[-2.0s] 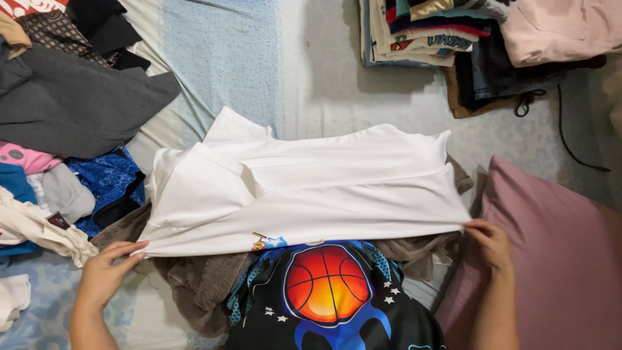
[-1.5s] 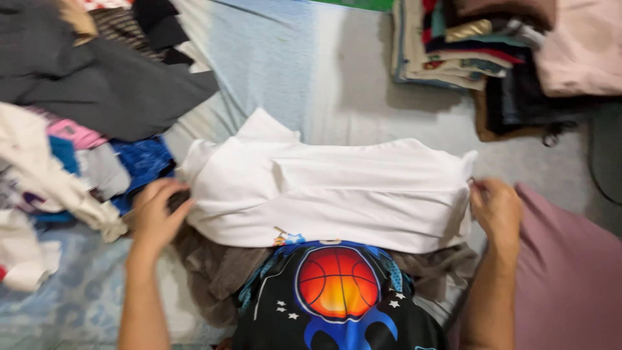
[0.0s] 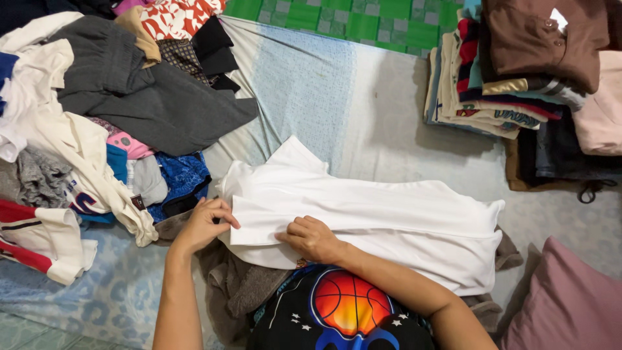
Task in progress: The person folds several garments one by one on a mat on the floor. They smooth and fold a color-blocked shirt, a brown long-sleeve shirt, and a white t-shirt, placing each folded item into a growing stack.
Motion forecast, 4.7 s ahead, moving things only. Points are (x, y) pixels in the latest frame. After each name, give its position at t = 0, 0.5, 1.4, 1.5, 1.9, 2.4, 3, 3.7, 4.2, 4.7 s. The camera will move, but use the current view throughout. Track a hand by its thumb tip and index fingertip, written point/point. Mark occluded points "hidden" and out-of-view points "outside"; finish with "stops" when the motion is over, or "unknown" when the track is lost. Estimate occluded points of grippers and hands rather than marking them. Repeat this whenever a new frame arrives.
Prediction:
white t-shirt: (360, 222) (358, 220) (345, 224) (340, 223) (338, 223) (348, 204) (353, 192) (346, 222) (342, 230) (341, 228)
left hand: (230, 228)/(234, 229) (232, 233)/(237, 235) (295, 153)/(288, 129) (293, 164)/(283, 135) (292, 156)/(282, 138) (282, 93)/(280, 90) (261, 94)/(261, 87) (221, 234)/(222, 232) (222, 242)/(226, 234) (232, 248)/(237, 248)
right hand: (292, 243)/(278, 234) (289, 256)/(275, 244) (413, 184)/(409, 166) (414, 191)/(406, 179) (411, 195)/(410, 189) (411, 184)/(410, 188) (506, 175)/(507, 166) (489, 261)/(482, 250) (442, 234)/(439, 224) (274, 273)/(261, 233)

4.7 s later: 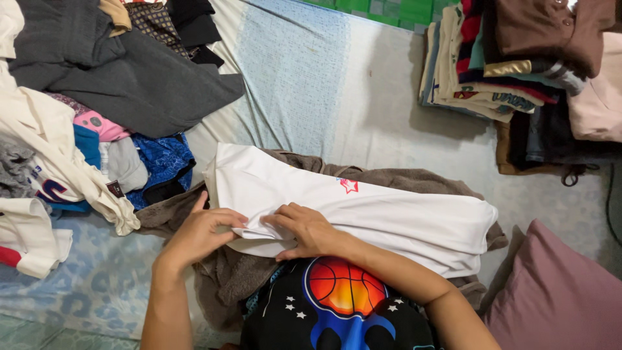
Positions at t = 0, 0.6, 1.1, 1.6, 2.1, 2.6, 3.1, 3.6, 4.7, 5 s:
left hand: (234, 234)/(239, 234) (246, 242)/(251, 233) (239, 198)/(235, 198) (236, 184)/(229, 183) (239, 183)/(219, 174) (237, 148)/(221, 143) (218, 145)/(210, 136) (232, 146)/(222, 130) (325, 188)/(308, 168) (271, 196)/(265, 166)
right hand: (279, 260)/(265, 220) (292, 241)/(285, 235) (293, 202)/(293, 201) (294, 178)/(293, 172) (307, 183)/(305, 172) (338, 176)/(340, 170) (332, 169)/(337, 169) (413, 166)/(414, 165) (493, 230)/(491, 222) (485, 233)/(480, 231)

